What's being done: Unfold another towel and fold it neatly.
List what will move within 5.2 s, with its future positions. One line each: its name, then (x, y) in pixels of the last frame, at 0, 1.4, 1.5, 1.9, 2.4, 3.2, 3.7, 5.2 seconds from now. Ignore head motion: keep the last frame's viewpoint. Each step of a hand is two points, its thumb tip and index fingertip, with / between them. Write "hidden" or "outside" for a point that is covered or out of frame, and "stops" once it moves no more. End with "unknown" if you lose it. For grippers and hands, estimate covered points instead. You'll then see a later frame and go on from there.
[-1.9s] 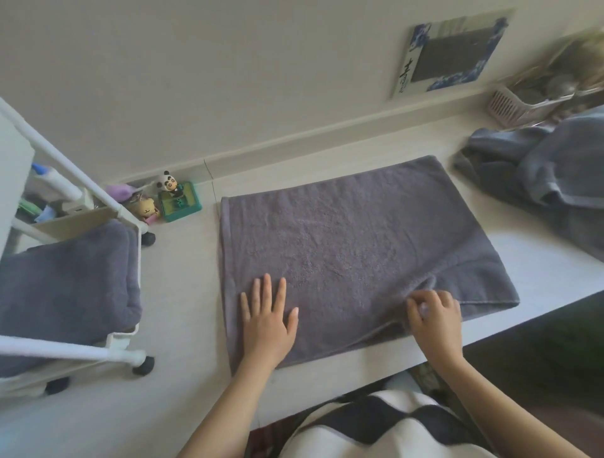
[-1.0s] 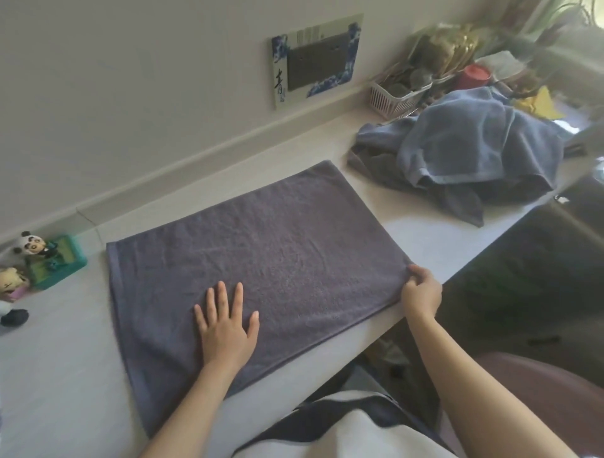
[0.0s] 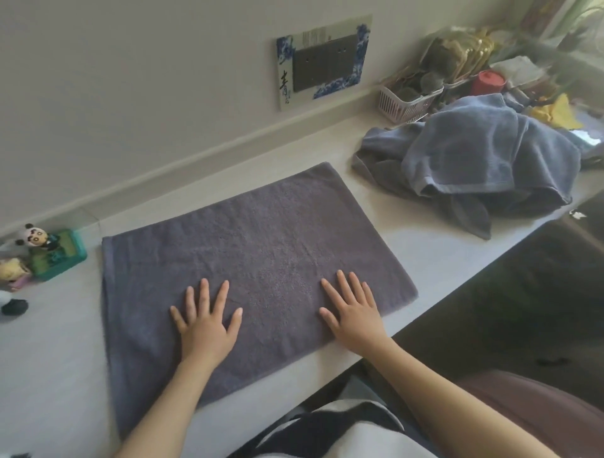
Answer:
purple-grey towel: (250, 279) (264, 272) (262, 272) (264, 277) (290, 297) (306, 271) (310, 269) (308, 265)
left hand: (237, 309)/(220, 282) (194, 362)/(207, 355) (197, 368)/(209, 358) (213, 386)/(218, 353) (249, 364)/(226, 367) (271, 255)/(263, 258) (269, 254)/(261, 253) (297, 303)/(288, 276)
right hand: (319, 307)/(322, 276) (224, 405)/(229, 371) (223, 398)/(230, 375) (234, 366)/(235, 360) (315, 341)/(318, 343) (329, 263)/(339, 259) (348, 256)/(350, 254) (320, 292)/(324, 275)

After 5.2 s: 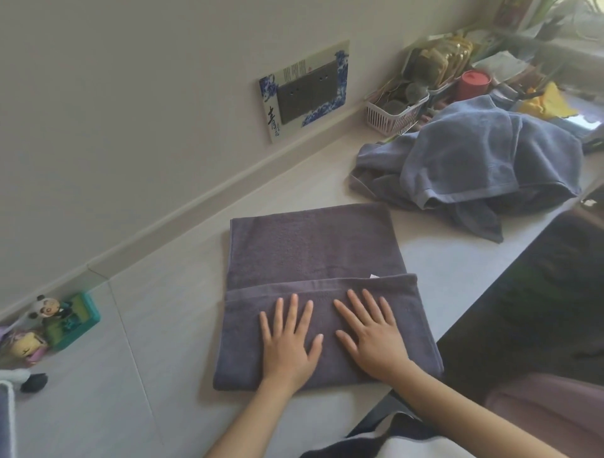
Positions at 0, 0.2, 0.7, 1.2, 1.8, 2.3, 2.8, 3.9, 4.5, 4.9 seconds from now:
purple-grey towel: (323, 297) (320, 298) (320, 300) (320, 303) (321, 328) (316, 307) (315, 306) (323, 304) (370, 289) (373, 287)
left hand: (317, 339)/(305, 310) (281, 331)/(269, 315) (311, 396)/(307, 373) (306, 369)/(304, 363) (293, 302)/(293, 302) (285, 268)/(278, 268) (306, 312)/(293, 286) (254, 299)/(245, 300) (381, 251)/(345, 232) (414, 259)/(383, 244)
right hand: (339, 325)/(341, 305) (366, 314)/(374, 285) (342, 381)/(340, 364) (343, 358)/(347, 350) (331, 289)/(338, 289) (328, 261)/(333, 250) (320, 295)/(319, 275) (309, 297)/(310, 280) (405, 250)/(393, 261) (406, 242)/(393, 261)

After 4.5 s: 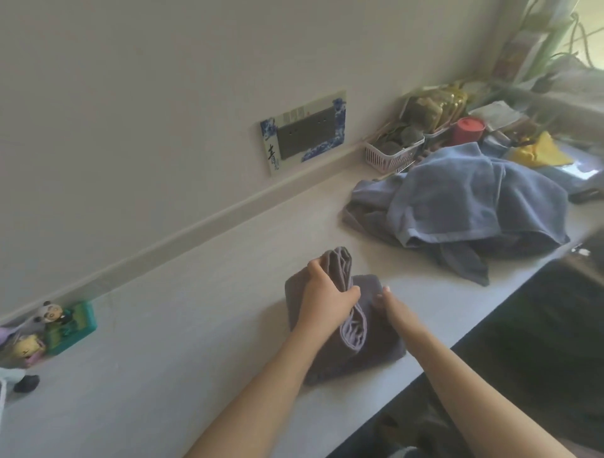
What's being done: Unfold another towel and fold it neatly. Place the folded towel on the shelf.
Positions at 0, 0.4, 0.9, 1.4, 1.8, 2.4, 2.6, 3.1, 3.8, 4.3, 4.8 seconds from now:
purple-grey towel: (344, 321) (356, 316) (353, 316) (357, 315) (322, 334) (53, 415) outside outside outside outside outside
left hand: (353, 284)/(322, 264) (392, 295)/(365, 278) (351, 304)/(328, 285) (331, 302)/(312, 286) (292, 325)/(297, 332) (40, 401)/(66, 386) outside outside outside outside outside
right hand: (383, 285)/(374, 295) (386, 278)/(374, 296) (372, 290)/(375, 293) (366, 317)/(383, 290) (334, 322)/(340, 326) (134, 337)/(131, 328) (28, 352)/(36, 358) outside outside outside (47, 339)/(15, 377)

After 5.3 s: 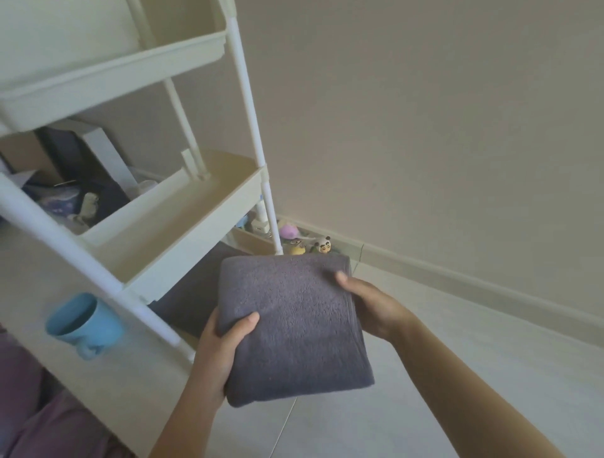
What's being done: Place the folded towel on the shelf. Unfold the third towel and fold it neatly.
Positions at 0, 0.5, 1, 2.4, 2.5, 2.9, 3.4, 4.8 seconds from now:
purple-grey towel: (293, 326) (240, 287) (232, 282) (203, 285) stops
left hand: (257, 315)/(246, 296) (205, 291)/(193, 289) (189, 280)/(166, 296) (301, 299)/(289, 273) (345, 314)/(334, 289) outside outside (362, 368)/(361, 385)
right hand: (333, 278)/(310, 278) (249, 243)/(249, 240) (269, 261)/(254, 235) (372, 313)/(368, 301) (424, 343)/(417, 328) outside unknown

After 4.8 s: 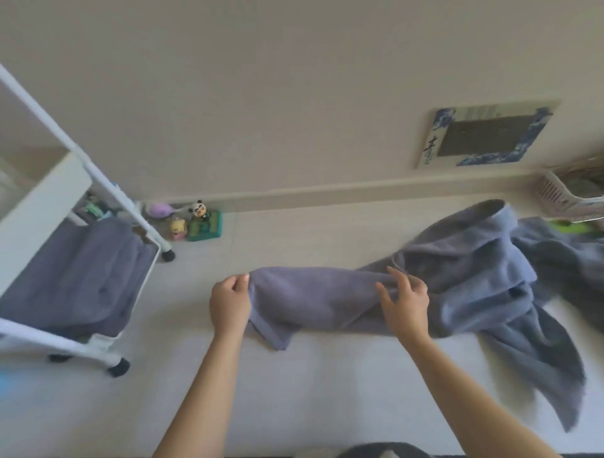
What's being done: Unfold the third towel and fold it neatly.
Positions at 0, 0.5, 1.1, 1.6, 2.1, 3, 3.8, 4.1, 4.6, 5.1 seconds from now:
blue-grey towel: (439, 288) (375, 284) (342, 265) (341, 254) (343, 269) (331, 294) (328, 293) (322, 293) (316, 296) (308, 289)
left hand: (241, 276)/(247, 289) (284, 323)/(275, 310) (246, 253)/(240, 254) (244, 260)/(245, 263) (273, 337)/(261, 328) (241, 345)/(239, 325) (244, 341)/(234, 316) (254, 324)/(244, 298) (238, 291)/(232, 286) (199, 256)/(196, 256)
right hand: (377, 283)/(388, 267) (338, 280)/(344, 271) (332, 206)/(325, 213) (304, 257)/(308, 269) (323, 325)/(333, 314) (295, 334)/(302, 302) (315, 301)/(324, 276) (302, 311)/(315, 298) (279, 308)/(290, 298) (282, 308)/(289, 298)

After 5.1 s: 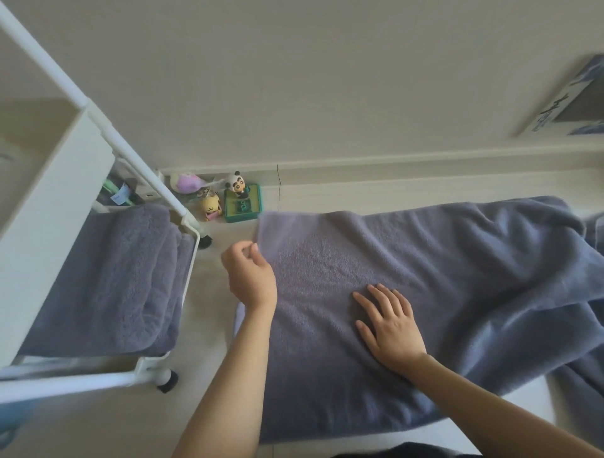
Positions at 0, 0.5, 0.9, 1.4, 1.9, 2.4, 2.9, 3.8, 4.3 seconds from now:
blue-grey towel: (420, 307) (414, 316) (385, 330) (383, 334) (371, 333) (398, 362) (360, 346) (384, 333) (527, 342)
left hand: (252, 247)/(247, 246) (314, 322)/(294, 296) (267, 318)/(250, 291) (308, 332)/(289, 308) (425, 345)/(401, 305) (415, 301)/(402, 281) (468, 326)/(467, 296) (557, 337)/(537, 324) outside
right hand: (360, 313)/(360, 296) (415, 311)/(424, 285) (366, 334)/(377, 295) (434, 328)/(436, 311) (578, 322)/(585, 341) (512, 309)/(516, 279) (502, 360)/(517, 344) (584, 391)/(581, 402) outside

